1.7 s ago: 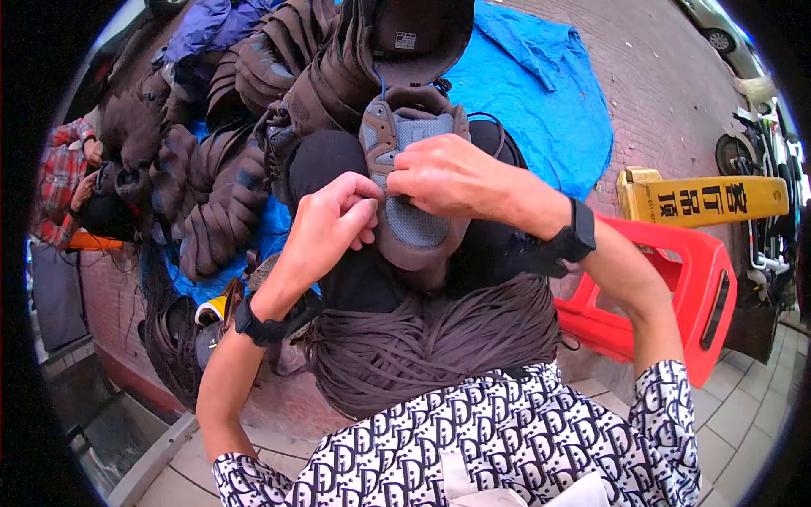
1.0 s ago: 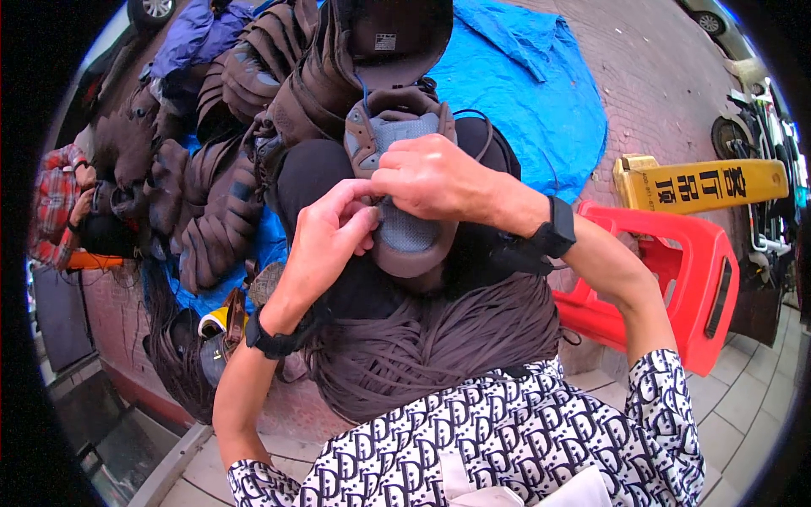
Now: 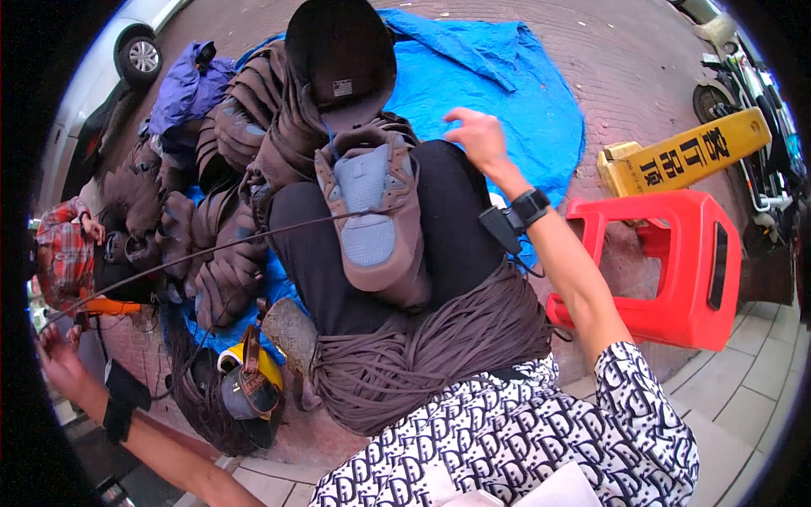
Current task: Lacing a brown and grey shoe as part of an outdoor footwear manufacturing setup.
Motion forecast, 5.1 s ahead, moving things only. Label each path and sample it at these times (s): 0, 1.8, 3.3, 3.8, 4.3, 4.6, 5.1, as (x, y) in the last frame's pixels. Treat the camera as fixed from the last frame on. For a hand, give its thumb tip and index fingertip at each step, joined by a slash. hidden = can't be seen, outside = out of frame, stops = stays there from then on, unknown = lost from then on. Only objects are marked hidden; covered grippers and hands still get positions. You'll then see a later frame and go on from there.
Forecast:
dark brown shoelace: hidden (356, 280) hidden (333, 229) (348, 220) (360, 226) (361, 226)

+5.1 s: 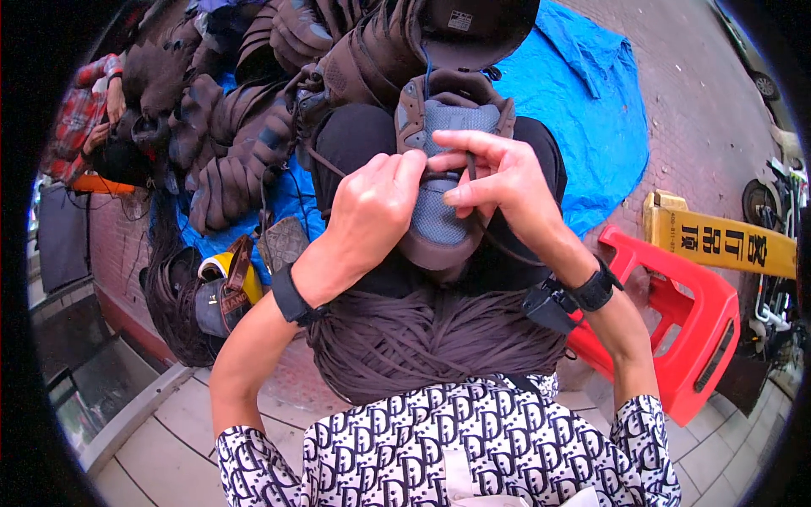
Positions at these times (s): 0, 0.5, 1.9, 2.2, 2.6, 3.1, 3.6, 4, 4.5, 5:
brown and grey shoe upper: (446, 175) (433, 171) (426, 170) (430, 171) (431, 171) (434, 170) (430, 167) (429, 166) (450, 162) (448, 160)
dark brown shoelace: (440, 180) (423, 182) (451, 193) (452, 199) (445, 193) (455, 188) (451, 187) (457, 184) (484, 175) (483, 176)
left hand: (413, 178)/(419, 161) (400, 169)/(391, 171) (441, 176)/(442, 173) (446, 182)/(443, 176) (449, 174)/(453, 171) (454, 176)/(451, 176) (443, 166)/(439, 161) (446, 165)/(438, 161) (483, 158)/(477, 157) (479, 155)/(471, 156)
right hand: (449, 195)/(438, 140) (449, 200)/(441, 175) (451, 231)/(457, 220) (454, 219)/(459, 211) (457, 216)/(457, 207) (464, 196)/(474, 181) (467, 192)/(478, 188) (475, 187)/(482, 184) (497, 184)/(499, 179) (497, 184)/(499, 178)

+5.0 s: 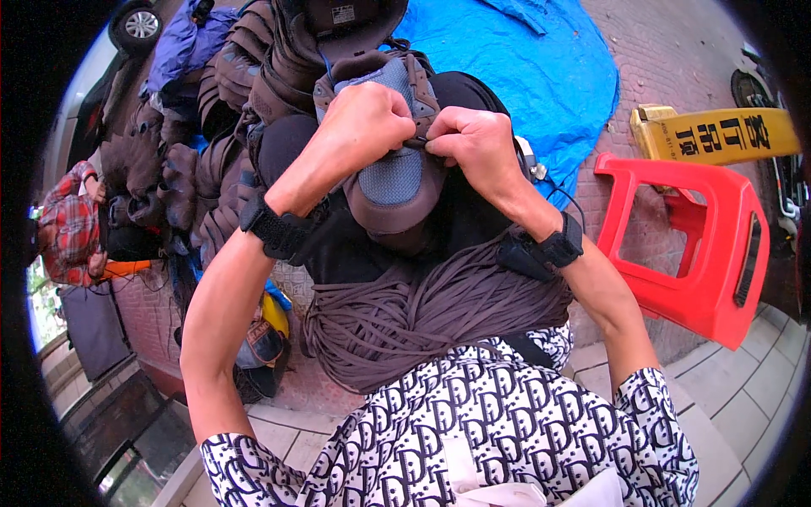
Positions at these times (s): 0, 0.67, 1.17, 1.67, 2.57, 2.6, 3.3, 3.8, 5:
brown and grey shoe upper: (387, 142) (386, 138) (387, 138) (381, 140) (381, 148) (382, 149) (388, 154) (386, 154) (411, 146)
dark brown shoelace: (416, 143) (412, 147) (404, 139) (400, 140) (402, 140) (404, 142) (412, 143) (408, 140) (388, 143)
left hand: (402, 125)/(399, 129) (402, 124)/(401, 124) (395, 126)/(403, 122) (395, 131)/(399, 129) (398, 131)/(395, 131) (397, 132)/(398, 132) (406, 144)/(406, 136) (399, 132)/(401, 130) (378, 146)/(370, 125)
right hand: (431, 146)/(432, 139) (419, 146)/(420, 113) (429, 138)/(429, 129) (424, 139)/(424, 132) (425, 134)/(432, 128) (426, 135)/(433, 129) (424, 137)/(433, 135) (419, 145)/(427, 127) (392, 141)/(395, 126)

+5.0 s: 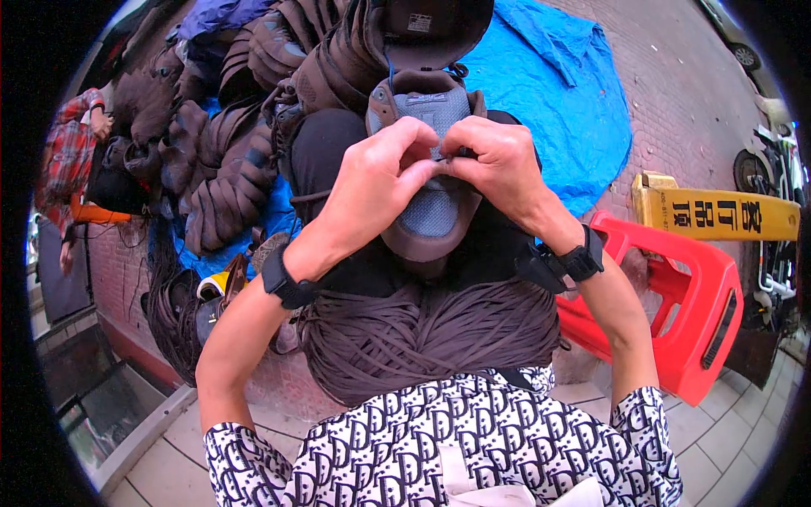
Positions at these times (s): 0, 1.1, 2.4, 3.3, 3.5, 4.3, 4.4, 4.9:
dark brown shoelace: (441, 166) (468, 176) (422, 167) (428, 160) (404, 160) (443, 172) stops
left hand: (432, 166)/(430, 144) (459, 171)/(466, 169) (117, 206)/(121, 206) (73, 137)/(74, 120) (90, 128)/(97, 111) (408, 185)/(419, 168) (409, 188)/(417, 175) (419, 184)/(421, 174)
right hand: (443, 164)/(450, 151) (456, 136)/(446, 119) (737, 200)/(740, 203) (460, 166)/(458, 160) (432, 177)/(439, 173) (471, 170)/(461, 159) (471, 167)/(463, 155) (463, 166)/(456, 151)

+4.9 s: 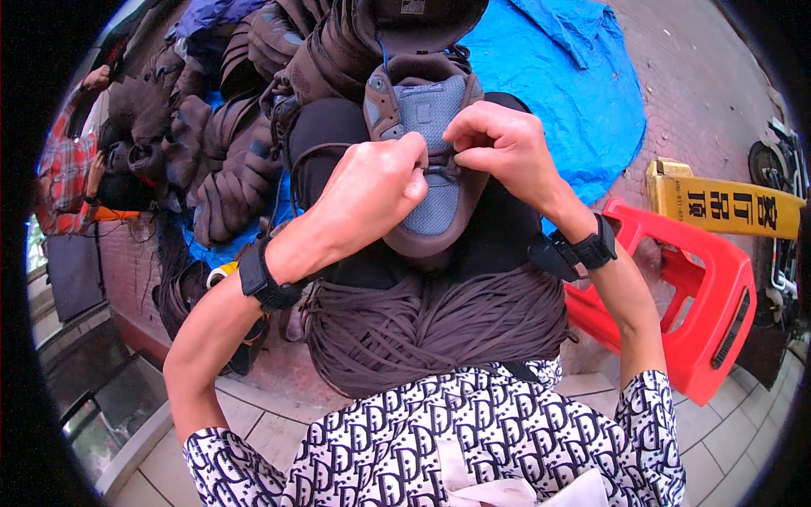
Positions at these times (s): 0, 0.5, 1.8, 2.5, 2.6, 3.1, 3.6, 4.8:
dark brown shoelace: (438, 162) (411, 158) (428, 152) (426, 149) (424, 153) (421, 155) (440, 164) (436, 163)
left hand: (415, 173)/(416, 163) (351, 154)/(368, 157) (104, 214)/(106, 199) (89, 155)/(95, 136) (95, 146)/(103, 128) (276, 132)/(279, 115) (409, 167)/(419, 157) (407, 171)/(404, 164)
right hand: (462, 153)/(454, 138) (448, 168)/(443, 160) (568, 106)/(558, 93) (467, 163)/(456, 147) (466, 158)/(453, 147) (477, 161)/(454, 146) (468, 180)/(451, 156) (458, 176)/(451, 157)

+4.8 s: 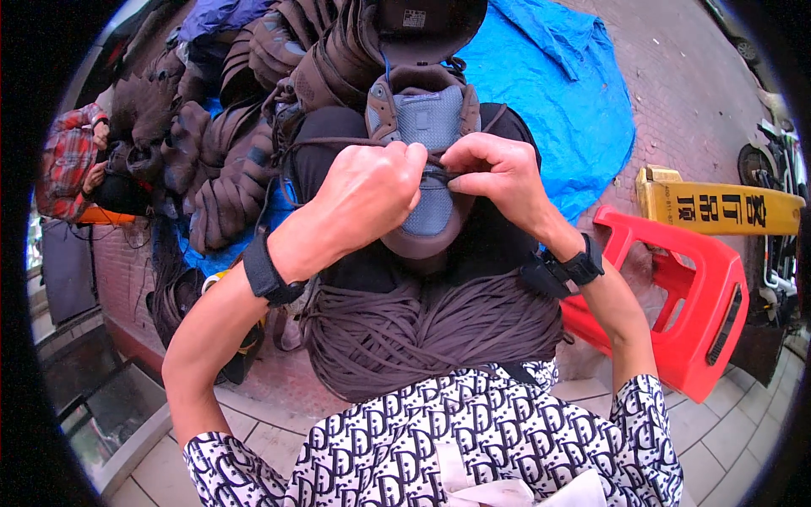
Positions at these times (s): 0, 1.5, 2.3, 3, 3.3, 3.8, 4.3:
dark brown shoelace: (436, 170) (427, 162) (426, 161) (420, 158) (428, 155) (417, 160) (418, 158)
left hand: (408, 177)/(405, 170) (169, 123)/(197, 106) (141, 169)/(154, 167) (88, 181)/(97, 165) (51, 185)/(56, 175) (69, 177)/(76, 159) (77, 194)/(83, 184)
right hand: (457, 182)/(450, 164) (507, 155)/(505, 135) (516, 123)/(512, 114) (530, 95)/(524, 88) (590, 72)/(564, 30) (770, 162)/(759, 149) (758, 144)/(750, 155)

